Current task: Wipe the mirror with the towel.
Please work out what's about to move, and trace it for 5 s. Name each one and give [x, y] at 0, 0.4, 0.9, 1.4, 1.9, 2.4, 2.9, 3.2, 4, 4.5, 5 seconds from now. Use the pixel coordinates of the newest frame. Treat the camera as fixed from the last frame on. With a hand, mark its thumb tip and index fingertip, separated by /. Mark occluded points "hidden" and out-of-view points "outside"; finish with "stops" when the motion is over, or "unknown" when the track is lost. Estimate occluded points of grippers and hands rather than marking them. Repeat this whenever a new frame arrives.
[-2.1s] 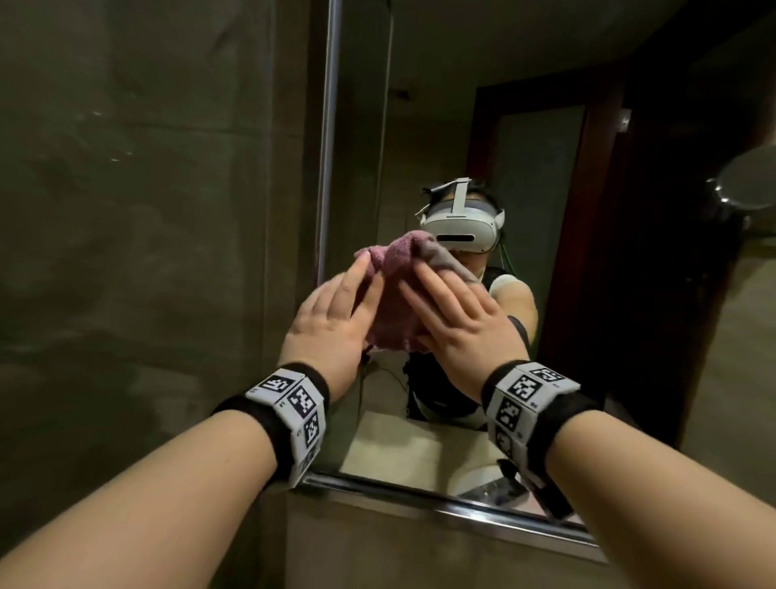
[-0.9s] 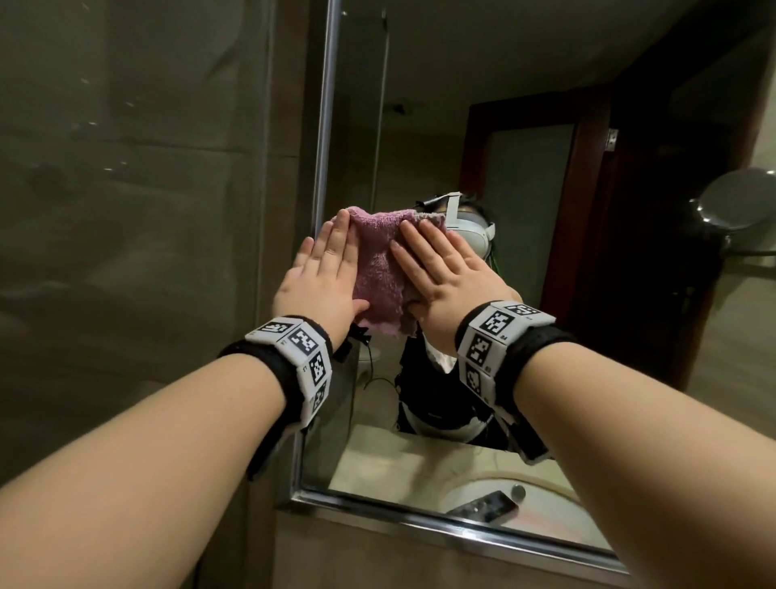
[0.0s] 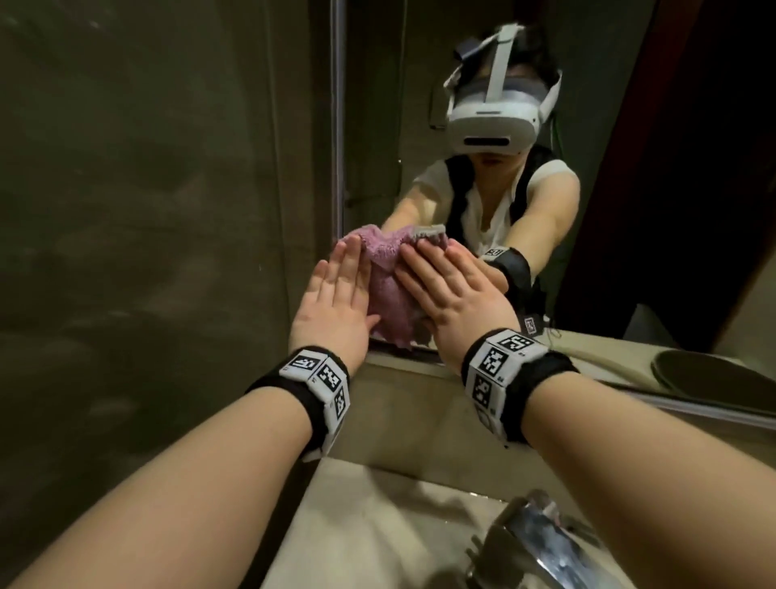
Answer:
pink and gray towel: [392, 282] [399, 311] [525, 277] [558, 352] [661, 317] [704, 387] outside outside outside outside outside
left hand: [381, 305]/[355, 243] [390, 342]/[372, 286] [512, 304]/[497, 236] [532, 388]/[543, 327] [641, 344]/[643, 272] [693, 425]/[679, 352] outside outside outside outside outside
right hand: [428, 322]/[417, 278] [424, 360]/[421, 318] [564, 313]/[542, 255] [581, 397]/[566, 346] [679, 352]/[675, 289] [740, 418]/[706, 367] outside outside outside outside outside

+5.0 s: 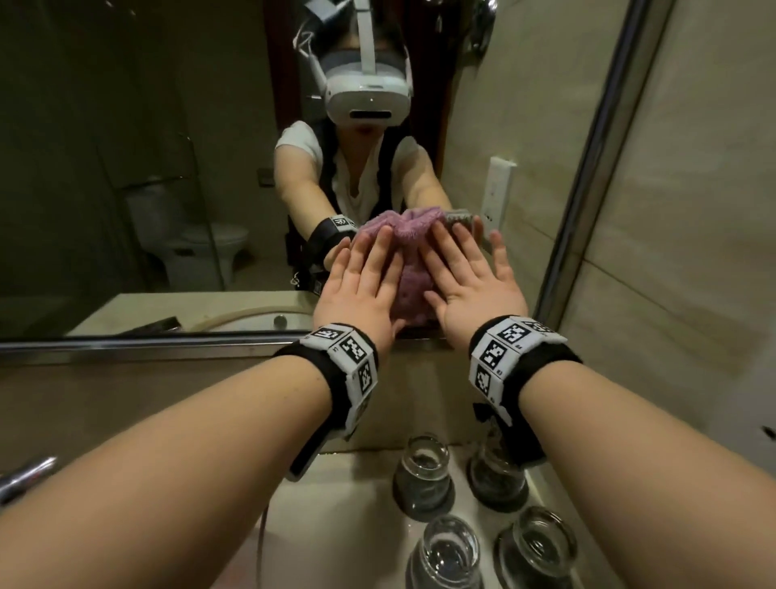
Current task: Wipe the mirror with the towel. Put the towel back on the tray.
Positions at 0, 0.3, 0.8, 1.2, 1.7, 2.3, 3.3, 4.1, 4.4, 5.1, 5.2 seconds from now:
pink and gray towel: [413, 262] [436, 300] [493, 288] [507, 281] [525, 66] outside outside [421, 231] [421, 309] [436, 388] [445, 404]
left hand: [407, 312]/[397, 238] [430, 345]/[425, 278] [488, 336]/[492, 266] [489, 315]/[504, 263] [506, 110]/[543, 24] outside outside [392, 256]/[420, 200] [405, 330]/[421, 284] [402, 348]/[411, 346] [413, 355]/[406, 352]
right hand: [420, 282]/[421, 230] [433, 329]/[448, 276] [486, 315]/[503, 267] [500, 305]/[513, 258] [523, 100]/[550, 38] outside outside [427, 271]/[433, 201] [421, 343]/[431, 284] [407, 382]/[418, 357] [420, 396]/[436, 377]

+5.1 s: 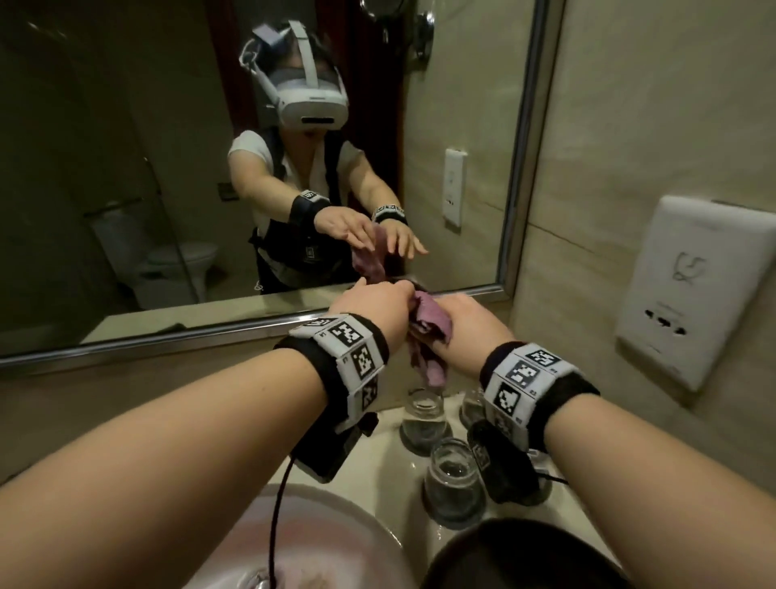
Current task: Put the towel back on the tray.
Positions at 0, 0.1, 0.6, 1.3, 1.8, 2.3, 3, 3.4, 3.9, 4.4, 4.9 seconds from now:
pink and gray towel: [428, 330] [437, 334] [388, 581] outside outside outside [509, 498] [525, 547] [564, 568] outside outside
left hand: [399, 302]/[404, 302] [409, 300]/[403, 302] [356, 482]/[348, 486] outside outside outside/[507, 544] [363, 451]/[372, 437] [376, 447]/[391, 450] [446, 560]/[462, 564] outside outside
right hand: [406, 327]/[411, 312] [419, 329]/[428, 318] [340, 467]/[363, 469] outside outside [525, 539]/outside [619, 394]/[603, 371] [626, 435]/[611, 401] [693, 526]/[665, 522] outside outside

